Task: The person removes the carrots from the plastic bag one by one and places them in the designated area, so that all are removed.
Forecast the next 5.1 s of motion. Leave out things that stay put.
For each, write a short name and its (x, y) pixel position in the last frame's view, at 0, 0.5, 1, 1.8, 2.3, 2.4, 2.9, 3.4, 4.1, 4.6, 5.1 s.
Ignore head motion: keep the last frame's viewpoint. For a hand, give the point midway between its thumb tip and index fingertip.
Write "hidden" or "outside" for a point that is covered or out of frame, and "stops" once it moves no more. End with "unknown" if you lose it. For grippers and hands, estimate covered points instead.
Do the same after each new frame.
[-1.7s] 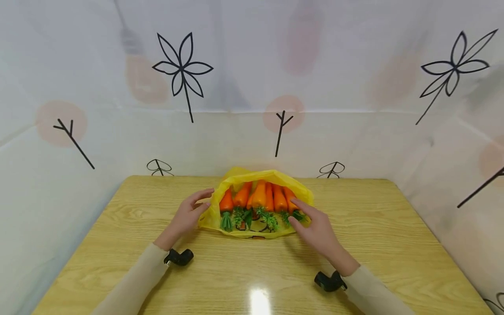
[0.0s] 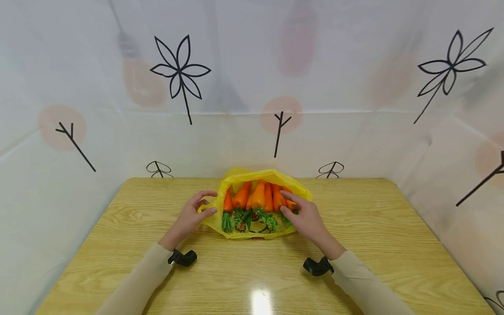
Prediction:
light orange carrot with feathery leaves: (258, 196) (258, 196) (258, 196) (258, 196) (258, 196) (260, 196) (260, 197) (261, 197) (266, 199) (277, 199) (287, 201)
right hand: (287, 201) (284, 199) (278, 198) (263, 196) (261, 198) (262, 199) (261, 198) (263, 199) (272, 200) (285, 205) (295, 208)

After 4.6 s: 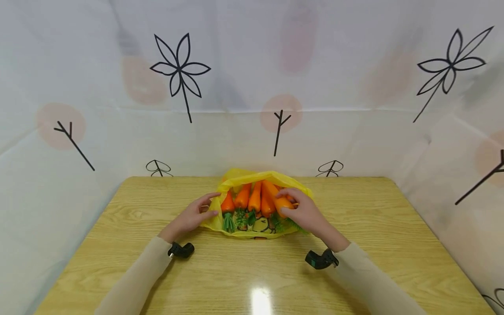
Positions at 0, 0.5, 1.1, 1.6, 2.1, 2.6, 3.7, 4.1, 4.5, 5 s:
light orange carrot with feathery leaves: (277, 198) (287, 199) (293, 199) (300, 199) (320, 196) (331, 202) (323, 203) (322, 203) stops
right hand: (285, 204) (295, 207) (302, 207) (310, 206) (331, 202) (342, 206) (332, 207) (334, 205) (334, 201) (319, 198)

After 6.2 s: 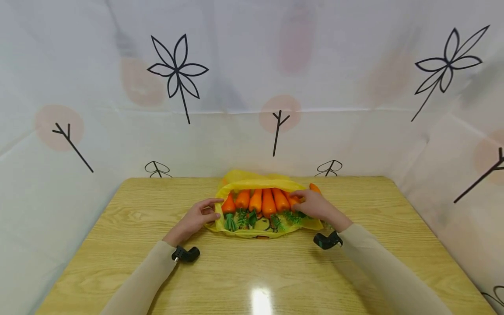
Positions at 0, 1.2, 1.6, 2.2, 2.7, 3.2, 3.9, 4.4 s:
orange carrot with broad leaves: (293, 200) (291, 199) (292, 195) (316, 185) (331, 194) (333, 201) stops
right hand: (298, 201) (300, 199) (305, 200) (330, 191) (345, 197) (345, 204) stops

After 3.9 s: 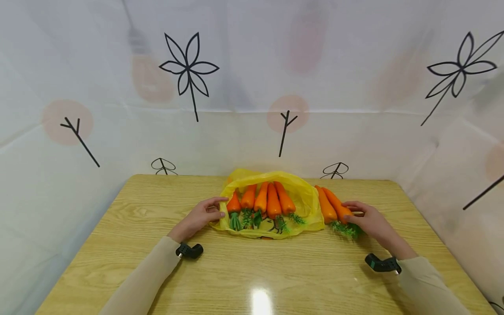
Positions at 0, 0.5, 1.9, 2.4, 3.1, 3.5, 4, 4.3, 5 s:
right hand: (349, 212) (351, 210) (329, 197) (308, 195) (299, 198) (293, 200) (290, 205) stops

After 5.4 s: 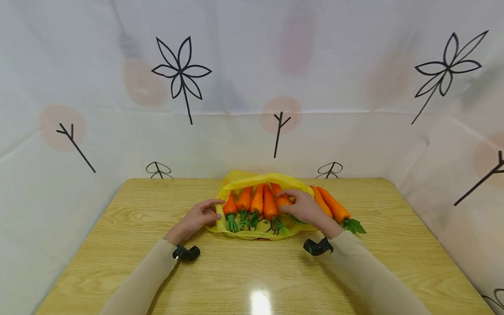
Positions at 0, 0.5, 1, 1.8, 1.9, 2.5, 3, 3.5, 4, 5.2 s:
dark orange carrot with feathery leaves: (282, 199) (287, 201) (296, 204) (310, 212) (314, 212) (340, 204) (353, 202) (350, 204) stops
right hand: (285, 204) (292, 205) (305, 212) (324, 222) (328, 221) (353, 211) (365, 206) (362, 209) (359, 210) (356, 202)

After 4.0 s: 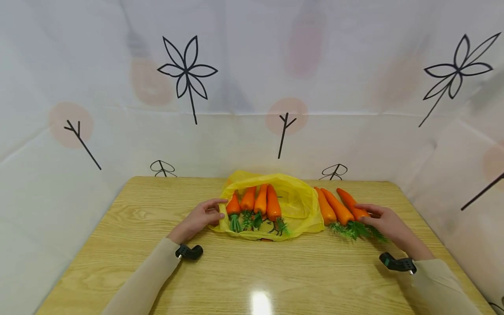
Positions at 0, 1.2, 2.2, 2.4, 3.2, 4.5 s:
right hand: (364, 212) (361, 204) (317, 203) (307, 202) (281, 206) (283, 206)

